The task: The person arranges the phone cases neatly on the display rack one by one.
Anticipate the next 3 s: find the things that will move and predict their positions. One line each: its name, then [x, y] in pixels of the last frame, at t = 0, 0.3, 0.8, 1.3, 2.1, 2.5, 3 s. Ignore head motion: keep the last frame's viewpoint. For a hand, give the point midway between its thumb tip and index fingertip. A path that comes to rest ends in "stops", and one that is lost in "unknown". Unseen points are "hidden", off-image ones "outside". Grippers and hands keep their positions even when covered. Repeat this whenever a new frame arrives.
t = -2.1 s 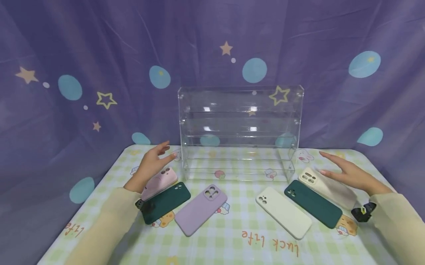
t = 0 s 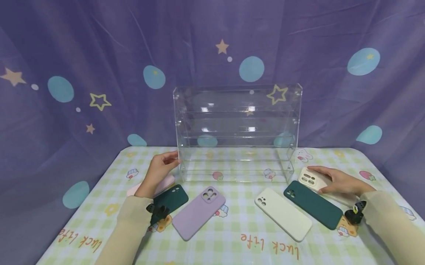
cream phone case with large camera cutouts: [327, 187] [327, 187] [329, 186] [331, 185] [330, 146] [308, 115] [293, 76]
right hand: [307, 179] [308, 179] [309, 171] [314, 166] [318, 124] [307, 89] [303, 45]

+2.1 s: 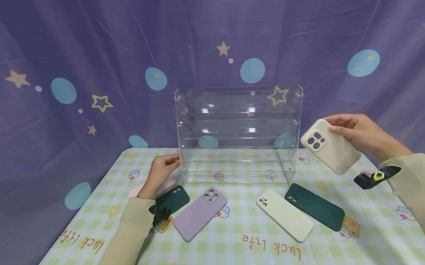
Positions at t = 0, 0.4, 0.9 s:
cream phone case with large camera cutouts: [331, 146] [309, 116] [294, 78]
right hand: [319, 125] [307, 90] [303, 47]

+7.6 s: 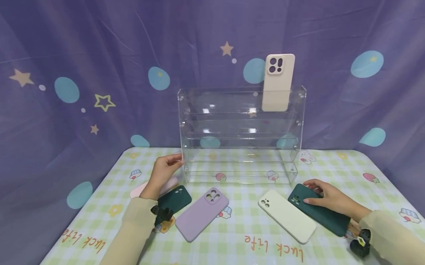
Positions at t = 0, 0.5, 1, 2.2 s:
dark green phone case: [319, 210] [323, 212] [324, 187] [230, 101]
right hand: [298, 191] [305, 187] [311, 163] [235, 81]

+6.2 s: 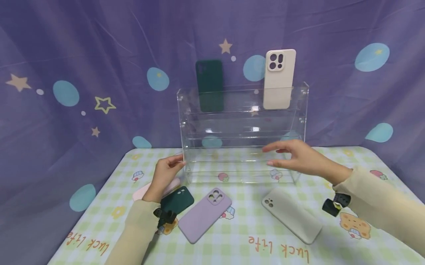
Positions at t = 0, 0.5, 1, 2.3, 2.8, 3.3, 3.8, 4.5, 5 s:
off-white phone case with small camera cutouts: [292, 216] [292, 216] [292, 216] [289, 213] [297, 211] [298, 204] [290, 170] [285, 108] [282, 86]
right hand: [260, 157] [275, 198] [275, 201] [273, 201] [284, 186] [286, 178] [291, 150] [292, 88] [289, 67]

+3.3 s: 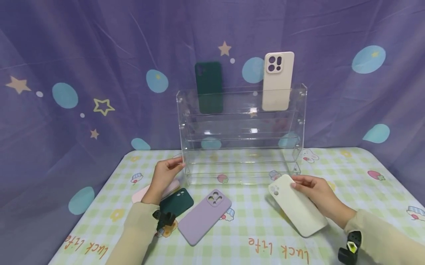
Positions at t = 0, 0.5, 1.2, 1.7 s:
off-white phone case with small camera cutouts: [297, 205] [289, 171] [284, 110] [281, 88]
right hand: [285, 179] [290, 152] [291, 90] [288, 69]

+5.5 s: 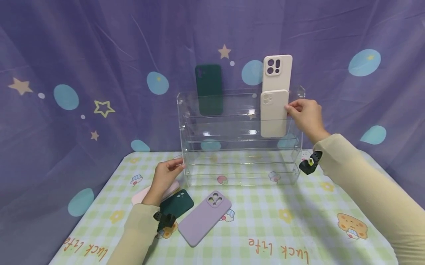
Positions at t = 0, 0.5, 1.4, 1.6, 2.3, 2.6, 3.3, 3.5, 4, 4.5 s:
left hand: [180, 162] [179, 162] [186, 158] [200, 168] [209, 197] [209, 199] [212, 204] [214, 204] [214, 200] [210, 196]
right hand: [282, 108] [285, 106] [300, 146] [298, 154] [293, 160] stops

